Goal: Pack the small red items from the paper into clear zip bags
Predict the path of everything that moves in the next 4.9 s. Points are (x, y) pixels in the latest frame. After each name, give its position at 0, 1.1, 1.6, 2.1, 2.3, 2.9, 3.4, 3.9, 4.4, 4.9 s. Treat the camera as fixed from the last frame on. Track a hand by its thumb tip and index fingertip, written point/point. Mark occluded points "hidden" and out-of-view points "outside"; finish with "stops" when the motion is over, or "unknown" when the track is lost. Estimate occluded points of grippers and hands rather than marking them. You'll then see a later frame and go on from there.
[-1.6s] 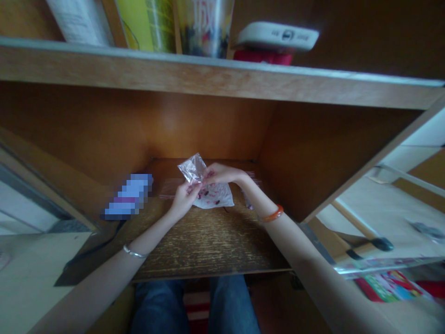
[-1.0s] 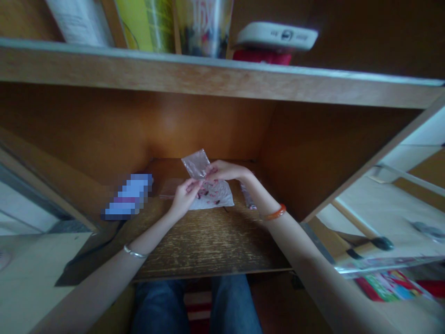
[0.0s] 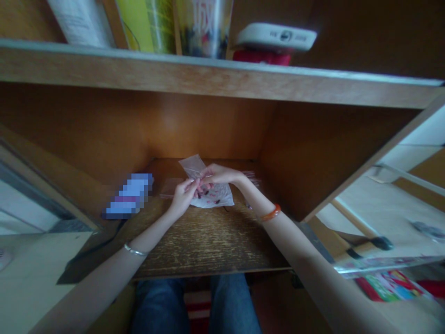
small clear zip bag: (193, 168) (195, 162) (182, 150) (168, 175) (166, 180) (166, 182) (167, 181) stops
left hand: (201, 181)/(201, 189) (199, 178)/(199, 189) (189, 171)/(190, 183) (170, 187)/(166, 196) (167, 193)/(164, 195) (165, 193)/(159, 194) (162, 192)/(160, 194) (163, 192)/(160, 193) (170, 187)/(169, 182) (179, 188)/(180, 185)
right hand: (202, 186)/(203, 189) (199, 183)/(202, 190) (195, 170)/(204, 179) (178, 191)/(181, 196) (176, 193)/(182, 191) (176, 198)/(177, 193) (177, 197)/(178, 194) (175, 197)/(178, 194) (228, 187)/(229, 179) (252, 204)/(253, 198)

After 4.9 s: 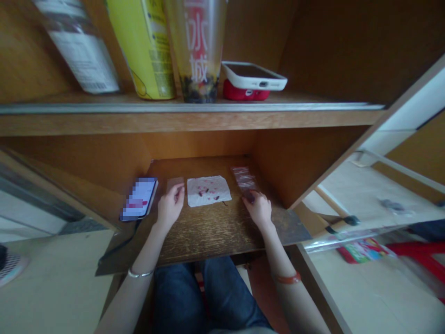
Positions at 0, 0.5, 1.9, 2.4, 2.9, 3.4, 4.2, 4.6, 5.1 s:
small clear zip bag: (249, 192) (231, 204) (216, 235) (211, 232) (208, 229) (212, 224) (212, 220) (212, 213) (216, 209)
left hand: (183, 190)/(184, 186) (207, 203)/(210, 197) (221, 227)/(214, 240) (212, 215)/(211, 229) (205, 213)/(203, 226) (207, 221)/(211, 225) (203, 218)/(209, 222) (202, 218)/(211, 207) (209, 218)/(215, 208)
right hand: (247, 197)/(248, 192) (239, 198)/(234, 199) (213, 224)/(209, 241) (214, 220)/(212, 229) (214, 222)/(216, 230) (214, 219)/(215, 230) (211, 223)/(209, 232) (208, 219)/(209, 228) (223, 199)/(214, 207)

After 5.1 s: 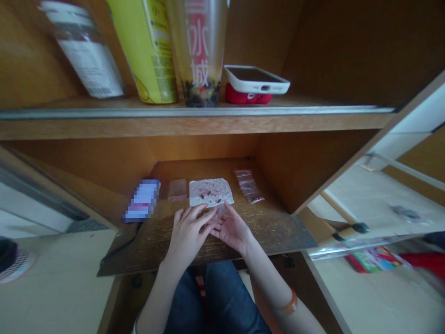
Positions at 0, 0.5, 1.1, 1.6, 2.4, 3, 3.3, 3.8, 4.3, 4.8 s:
small clear zip bag: (218, 213) (216, 206) (204, 194) (202, 196) (202, 194) (201, 192) (201, 192) (198, 187) stops
left hand: (210, 222)/(216, 212) (204, 214)/(202, 218) (200, 205)/(198, 193) (199, 204)/(197, 193) (196, 201)/(197, 197) (195, 198)/(196, 197) (195, 199)/(197, 196) (192, 184)/(191, 182) (192, 176)/(191, 177) (189, 175)/(188, 179)
right hand: (224, 203)/(215, 211) (220, 197)/(217, 198) (205, 190)/(212, 186) (202, 192)/(210, 188) (210, 190)/(208, 186) (209, 196)/(205, 197) (210, 196)/(204, 197) (207, 194)/(202, 193) (204, 193)/(201, 196) (204, 191)/(206, 197)

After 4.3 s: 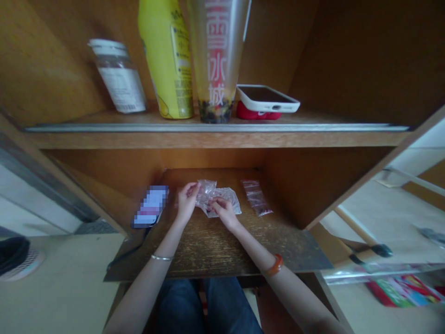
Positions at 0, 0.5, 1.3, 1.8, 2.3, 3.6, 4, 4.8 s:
small clear zip bag: (206, 194) (204, 195) (206, 193) (216, 184) (211, 182) stops
left hand: (200, 184)/(200, 186) (197, 183)/(197, 187) (201, 186)/(203, 188) (211, 192)/(209, 196) (206, 189)/(204, 193) (208, 192)/(206, 193) (209, 192)/(207, 194) (212, 196)/(211, 197)
right hand: (211, 202)/(208, 205) (212, 200)/(213, 206) (212, 199)/(212, 202) (223, 193)/(221, 194) (219, 196)/(218, 196) (223, 192)/(221, 193) (223, 192)/(222, 194) (219, 195)/(218, 196)

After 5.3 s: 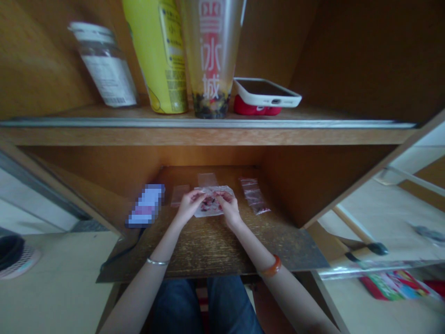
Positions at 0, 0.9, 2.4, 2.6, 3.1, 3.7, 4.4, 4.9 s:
small clear zip bag: (207, 183) (210, 182) (210, 187) (194, 184) (180, 196) stops
small clear zip bag: (257, 202) (257, 202) (257, 202) (257, 202) (257, 202) (257, 202) (249, 187) (217, 205)
left hand: (209, 195)/(208, 195) (209, 195)/(209, 196) (201, 192)/(202, 194) (187, 193)/(188, 195) (173, 205)/(171, 202) (173, 202)/(170, 199) (208, 186)/(208, 184) (212, 190)/(211, 192)
right hand: (214, 194)/(214, 195) (211, 196)/(210, 196) (213, 194)/(207, 197) (209, 197)/(208, 186) (187, 214)/(185, 207) (220, 201)/(218, 191) (252, 187)/(248, 185) (218, 192)/(216, 194)

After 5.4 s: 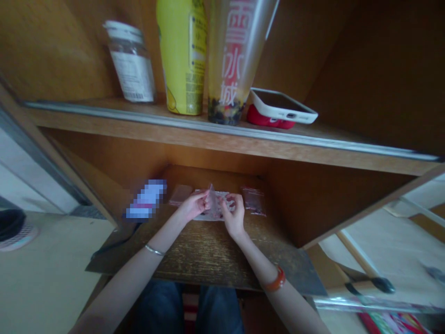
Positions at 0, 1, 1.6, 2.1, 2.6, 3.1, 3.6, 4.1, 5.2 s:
small clear zip bag: (212, 201) (206, 216) (210, 218) (211, 219) (211, 218) (211, 219) (210, 219) (211, 210) (218, 208)
right hand: (223, 198)/(226, 199) (214, 205)/(210, 213) (215, 205)/(216, 214) (218, 204)/(220, 214) (216, 199)/(220, 216) (217, 200)/(219, 215) (216, 201)/(220, 215) (216, 200)/(219, 216) (222, 200)/(222, 204)

